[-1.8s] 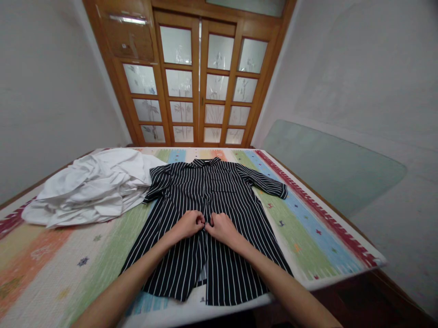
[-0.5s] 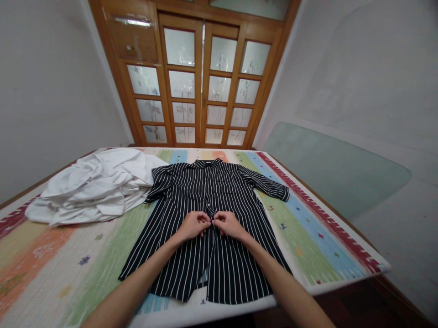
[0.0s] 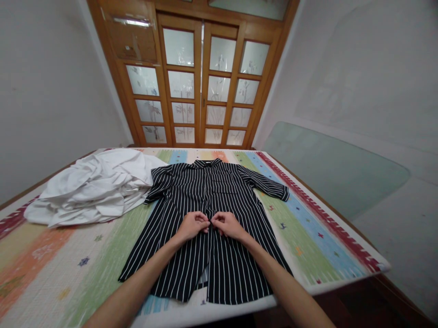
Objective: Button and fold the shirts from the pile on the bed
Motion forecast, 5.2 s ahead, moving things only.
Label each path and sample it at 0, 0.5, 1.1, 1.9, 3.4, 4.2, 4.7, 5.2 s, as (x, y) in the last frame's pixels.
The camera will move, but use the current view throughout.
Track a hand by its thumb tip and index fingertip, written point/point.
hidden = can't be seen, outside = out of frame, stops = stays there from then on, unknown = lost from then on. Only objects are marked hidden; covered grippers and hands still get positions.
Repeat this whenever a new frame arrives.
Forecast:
left hand: (212, 223)/(208, 222) (211, 221)/(208, 224) (209, 229)/(207, 231) (200, 259)/(203, 261) (211, 251)/(209, 250) (213, 247)/(214, 250) (209, 247)/(211, 249) (209, 247)/(212, 249)
right hand: (211, 221)/(212, 224) (210, 225)/(211, 225) (212, 224)/(213, 227) (221, 251)/(223, 253) (216, 249)/(220, 241) (211, 250)/(216, 246) (212, 248)/(216, 246) (215, 248)/(217, 247)

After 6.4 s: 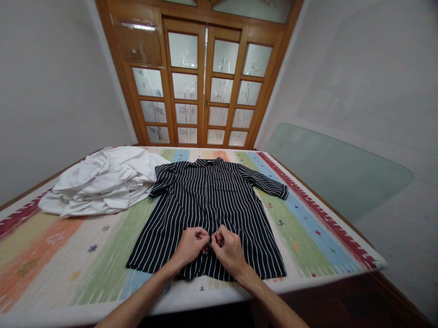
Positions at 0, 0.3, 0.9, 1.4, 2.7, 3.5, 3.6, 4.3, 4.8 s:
left hand: (209, 237)/(210, 241) (209, 236)/(208, 240) (211, 233)/(208, 241) (210, 238)/(207, 241) (188, 212)/(186, 215) (151, 165)/(151, 168) (148, 162)/(146, 165) (181, 173)/(187, 173) (172, 181)/(173, 171)
right hand: (215, 238)/(218, 244) (216, 238)/(218, 245) (215, 239)/(218, 248) (210, 236)/(218, 233) (214, 246)/(213, 244) (201, 193)/(201, 186) (201, 193)/(201, 186) (201, 193)/(201, 186) (207, 179)/(210, 177)

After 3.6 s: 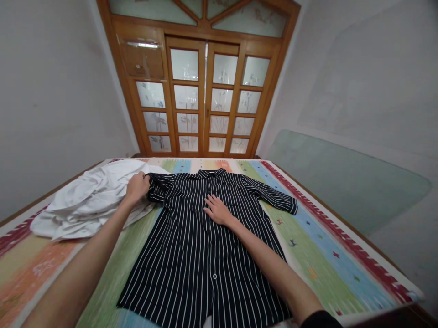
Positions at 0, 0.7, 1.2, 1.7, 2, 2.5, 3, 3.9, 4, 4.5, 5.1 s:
black shirt with white stripes: (211, 225) (211, 225) (212, 226) (212, 225) (212, 226) (213, 226) (213, 225) (211, 217) stops
left hand: (148, 177)/(146, 179) (183, 188)/(189, 187) (173, 195)/(175, 185) (166, 193)/(169, 187) (166, 195)/(172, 186) (179, 180)/(181, 177) (175, 180)/(172, 181) (183, 172)/(180, 175) (184, 172)/(182, 175) (183, 177)/(180, 177) (180, 177)/(177, 178)
right hand: (204, 209)/(204, 200) (204, 209)/(204, 200) (210, 193)/(213, 190) (215, 187)/(217, 183) (214, 190)/(215, 185) (213, 190)/(212, 188) (211, 191)/(211, 186) (203, 169)/(202, 171) (204, 167)/(203, 169) (206, 168)/(205, 169) (206, 170)/(206, 166)

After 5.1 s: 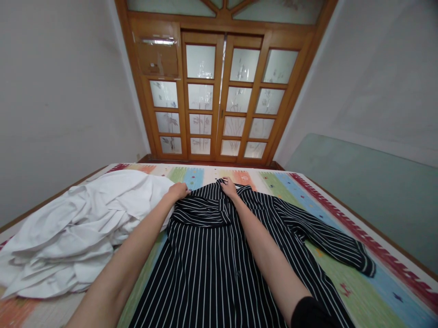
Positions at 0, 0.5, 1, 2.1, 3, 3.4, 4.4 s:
black shirt with white stripes: (231, 254) (231, 254) (231, 253) (232, 261) (234, 276) (234, 276) (231, 265)
left hand: (190, 192)/(187, 193) (190, 191)/(183, 191) (192, 191)/(187, 190) (183, 188)/(181, 191) (195, 242)/(188, 223) (194, 257)/(186, 234) (244, 262)/(239, 236)
right hand: (221, 183)/(221, 178) (222, 183)/(222, 179) (222, 184)/(222, 183) (210, 220)/(213, 207) (222, 216)/(219, 214) (251, 231)/(249, 226) (339, 216)/(358, 216)

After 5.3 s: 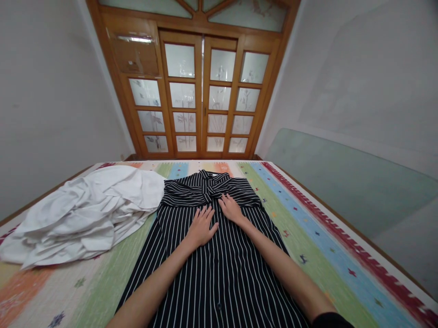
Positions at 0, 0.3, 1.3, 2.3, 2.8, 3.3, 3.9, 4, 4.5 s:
left hand: (217, 223)/(215, 210) (212, 209)/(214, 196) (215, 208)/(221, 202) stops
right hand: (220, 202)/(219, 196) (225, 196)/(221, 195) (246, 197)/(252, 192) (216, 177)/(216, 176) (202, 174)/(198, 170) (215, 172)/(212, 172) (222, 173)/(216, 171) (223, 172)/(218, 169) (223, 184)/(225, 183)

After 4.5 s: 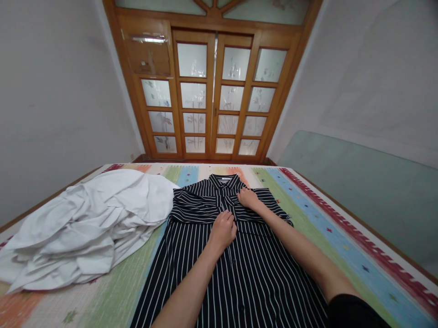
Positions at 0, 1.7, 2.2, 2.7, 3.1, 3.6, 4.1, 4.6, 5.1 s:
right hand: (237, 192)/(239, 191) (254, 192)/(252, 192) (252, 193)/(252, 194) unknown

